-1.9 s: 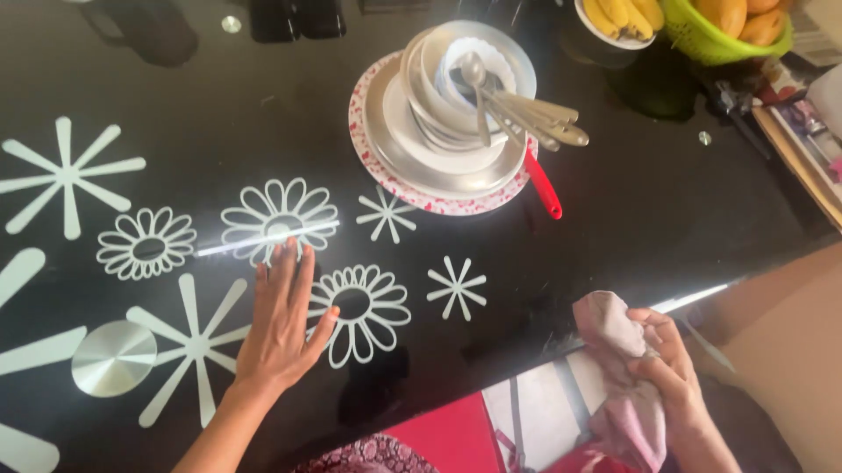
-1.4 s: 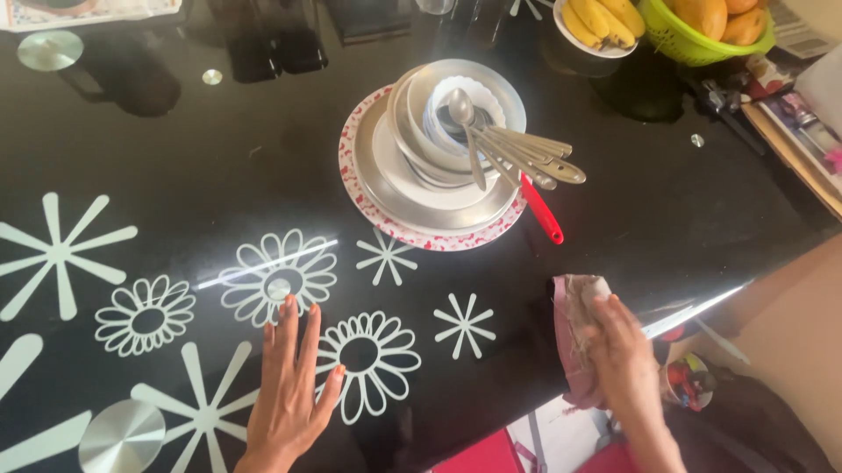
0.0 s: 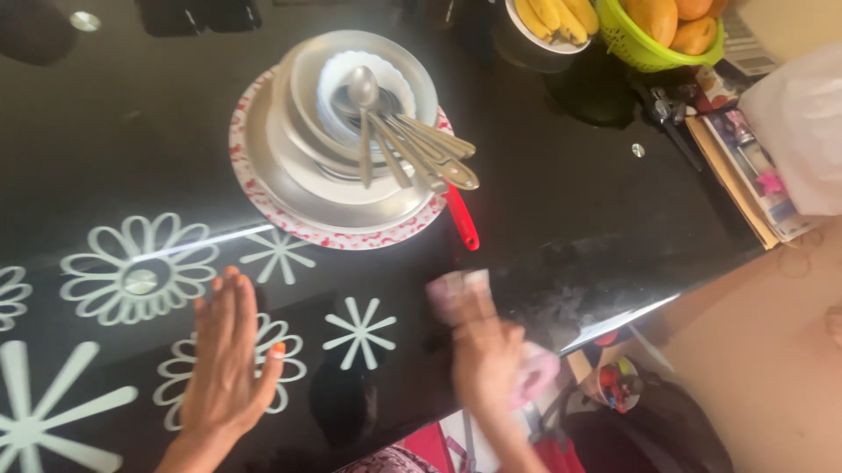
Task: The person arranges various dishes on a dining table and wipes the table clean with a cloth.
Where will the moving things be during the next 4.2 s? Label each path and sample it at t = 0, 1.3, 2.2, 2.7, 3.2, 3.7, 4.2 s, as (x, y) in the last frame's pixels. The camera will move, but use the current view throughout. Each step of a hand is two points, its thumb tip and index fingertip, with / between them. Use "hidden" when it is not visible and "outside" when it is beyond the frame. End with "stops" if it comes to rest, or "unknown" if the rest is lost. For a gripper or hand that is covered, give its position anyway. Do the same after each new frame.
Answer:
pink cloth: (484, 322) outside outside (421, 387) (346, 297) (251, 187) (281, 187)
left hand: (281, 341)/(236, 278) outside outside outside/(22, 306) (210, 243)/(240, 237) (205, 194)/(226, 182) (273, 190)/(241, 120)
right hand: (466, 335)/(460, 297) outside outside (434, 374)/(411, 381) (379, 306)/(378, 279) (227, 223)/(201, 183) (451, 287)/(436, 277)

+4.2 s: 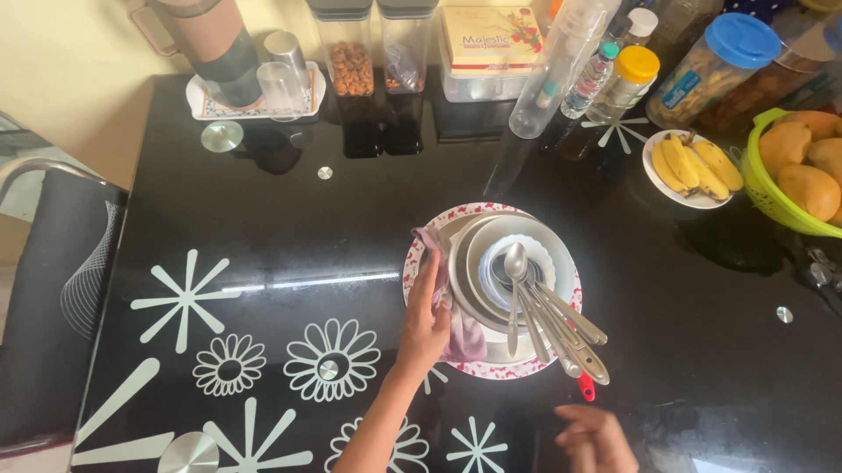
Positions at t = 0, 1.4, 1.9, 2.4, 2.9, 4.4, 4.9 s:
pink cloth: (451, 309) (438, 315) (392, 325) (371, 333) (371, 333) (344, 341) (234, 401)
stack of plates and bowls with cutlery: (497, 286) (496, 283) (453, 293) (435, 297) (432, 297) (406, 304) (301, 346)
left hand: (440, 307)/(433, 254) (447, 265)/(415, 254) (393, 273)/(368, 266) (369, 276)/(351, 270) (371, 276)/(347, 272) (341, 282)/(335, 275) (221, 336)/(221, 328)
right hand: (585, 426)/(570, 412) (577, 259)/(542, 267) (525, 270)/(530, 271) (502, 272)/(513, 272) (501, 272)/(515, 272) (472, 273)/(492, 269) (370, 312)/(407, 302)

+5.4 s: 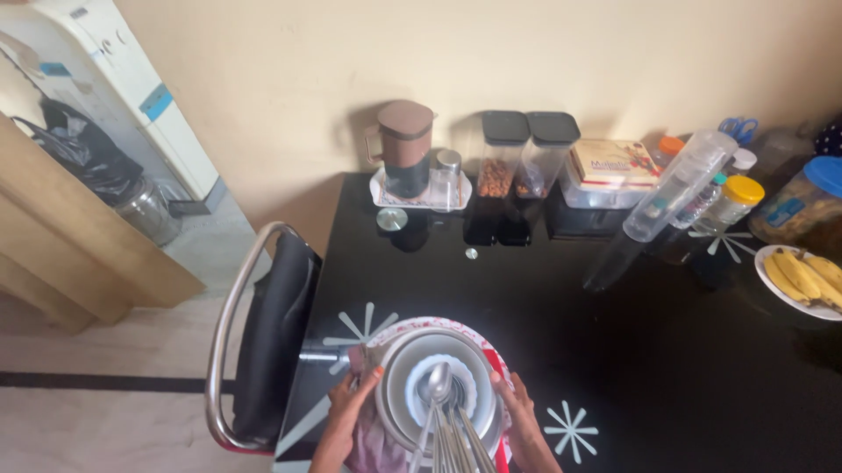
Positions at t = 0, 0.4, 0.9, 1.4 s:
pink cloth: (372, 431) (374, 420) (380, 413) (410, 399)
stack of plates and bowls with cutlery: (433, 394) (434, 385) (439, 382) (465, 376)
left hand: (377, 372)/(371, 368) (381, 357)/(375, 356) (383, 354)/(367, 351) (414, 343)/(395, 339)
right hand: (496, 378)/(518, 386) (498, 372)/(516, 378) (502, 369)/(504, 374) (529, 350)/(512, 353)

